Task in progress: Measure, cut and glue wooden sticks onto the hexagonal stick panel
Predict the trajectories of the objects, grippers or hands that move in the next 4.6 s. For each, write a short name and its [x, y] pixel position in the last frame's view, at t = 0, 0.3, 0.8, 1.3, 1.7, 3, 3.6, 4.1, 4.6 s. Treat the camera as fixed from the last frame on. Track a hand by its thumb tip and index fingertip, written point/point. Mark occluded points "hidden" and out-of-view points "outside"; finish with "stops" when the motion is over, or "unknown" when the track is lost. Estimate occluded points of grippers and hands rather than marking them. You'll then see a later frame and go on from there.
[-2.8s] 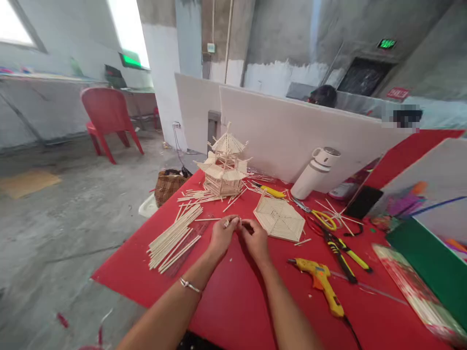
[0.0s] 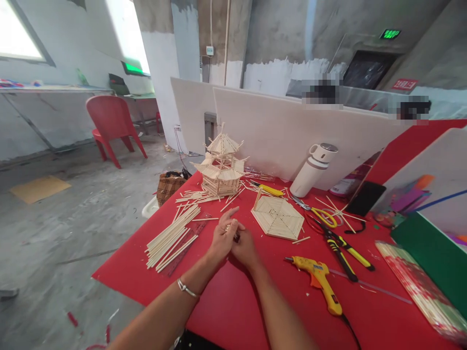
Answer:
bundle of short wooden sticks: [232, 230] [248, 223] [247, 220] [246, 223] [246, 221] [243, 221] [230, 232] [245, 222] [255, 221]
short wooden stick: [227, 202] [227, 202] [227, 202] [227, 202] [227, 202] [227, 202] [229, 216] [240, 210] [236, 216]
right hand: [228, 234]/[223, 232] [242, 219]/[237, 225] [243, 216]/[237, 221] [241, 217]/[240, 228] [241, 217]/[240, 228] [242, 221]/[236, 218] [231, 231]/[225, 228] [239, 219]/[233, 226] [251, 214]/[241, 217]

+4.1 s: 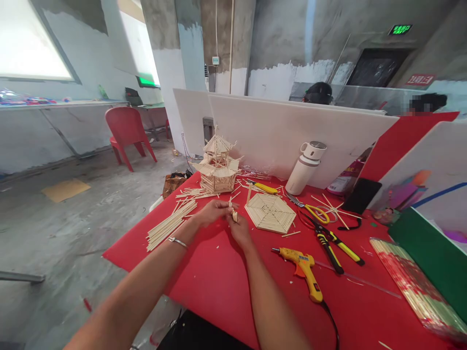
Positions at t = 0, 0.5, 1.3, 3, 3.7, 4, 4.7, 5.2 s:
bundle of short wooden sticks: [234, 215] [244, 214] [240, 217] [236, 219] [235, 219] [237, 219] [236, 221] [226, 215]
short wooden stick: [231, 204] [225, 209] [225, 211] [223, 215] hidden hidden hidden hidden
left hand: [235, 210]/[236, 212] [231, 210]/[234, 213] [231, 220]/[236, 217] [232, 224]/[233, 225] [233, 229]/[238, 223] [232, 228]/[238, 221] [232, 227]/[237, 227] [233, 217]/[233, 221]
right hand: [228, 212]/[223, 218] [240, 208]/[233, 211] [233, 210]/[229, 210] [229, 213]/[224, 207] [228, 213]/[223, 209] [229, 213]/[224, 206] [227, 216]/[226, 209] [239, 209]/[236, 202]

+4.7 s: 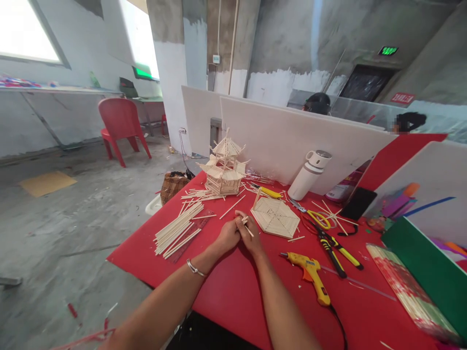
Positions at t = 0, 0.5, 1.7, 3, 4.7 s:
bundle of short wooden sticks: [246, 225] [236, 218] [237, 217] [232, 220] [232, 217]
left hand: [241, 230]/[246, 230] [244, 220]/[243, 224] [244, 218]/[247, 222] [240, 224]/[233, 226] unknown
right hand: [239, 219]/[235, 212] [251, 213]/[245, 205] [243, 215]/[241, 208] [231, 223]/[230, 211] [232, 218]/[231, 214]

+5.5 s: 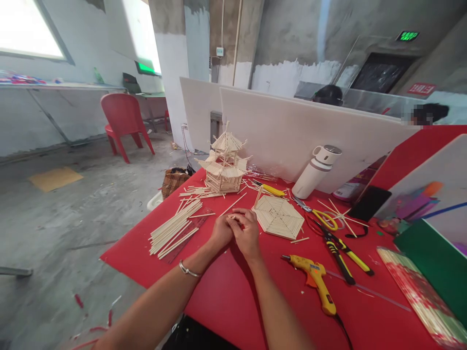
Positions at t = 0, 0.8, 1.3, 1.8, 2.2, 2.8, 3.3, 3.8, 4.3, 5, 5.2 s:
left hand: [236, 224]/[237, 227] [238, 215]/[240, 219] [242, 218]/[247, 216] [240, 222]/[241, 225] [238, 215]/[234, 225] [239, 222]/[242, 220] [237, 225]/[239, 218] [236, 224]/[237, 209] [235, 226]/[236, 209] [237, 229]/[242, 218] [236, 228]/[239, 229]
right hand: [230, 217]/[228, 217] [254, 209]/[251, 211] [243, 212]/[239, 214] [236, 217]/[233, 211] [240, 218]/[237, 211] [243, 220]/[239, 213] [230, 226]/[229, 220] [228, 223]/[230, 223] [229, 226]/[228, 222] [231, 220]/[230, 222] [233, 219]/[232, 222]

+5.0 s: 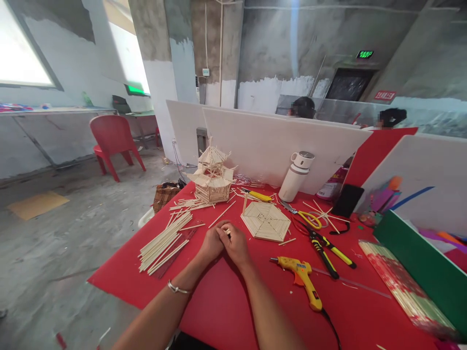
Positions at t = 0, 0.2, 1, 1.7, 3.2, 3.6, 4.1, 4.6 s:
bundle of short wooden sticks: [226, 231] [228, 229] [224, 230] [217, 238] [260, 185] [254, 187] [254, 187] hidden
left hand: [227, 237]/[231, 226] [226, 236]/[229, 237] [226, 238]/[219, 244] [226, 251]/[220, 250] [234, 190]/[241, 198] [236, 187]/[242, 198] stops
right hand: [219, 228]/[219, 231] [221, 227]/[221, 230] [235, 219]/[236, 219] [225, 235]/[214, 238] [265, 191]/[266, 190] [259, 191]/[260, 188] [257, 188]/[259, 188] [251, 194]/[253, 192]

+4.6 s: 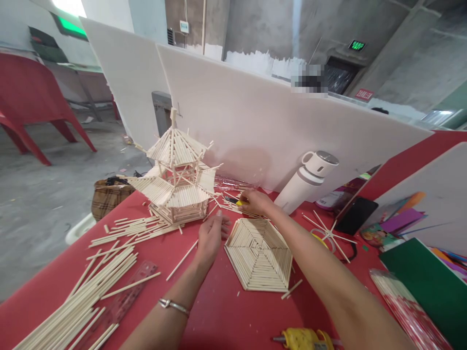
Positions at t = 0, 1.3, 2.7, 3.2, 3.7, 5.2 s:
bundle of short wooden sticks: hidden [244, 189] [251, 200] stops
left hand: [223, 209]/[229, 221] [222, 210]/[229, 224] [197, 244]/[215, 234] outside [156, 299]/[167, 286] [164, 305]/[169, 299]
right hand: [241, 208]/[243, 203] [251, 197]/[244, 197] [257, 268]/[237, 263] [135, 339]/[164, 274] [185, 308]/[181, 302] [193, 306]/[188, 305]

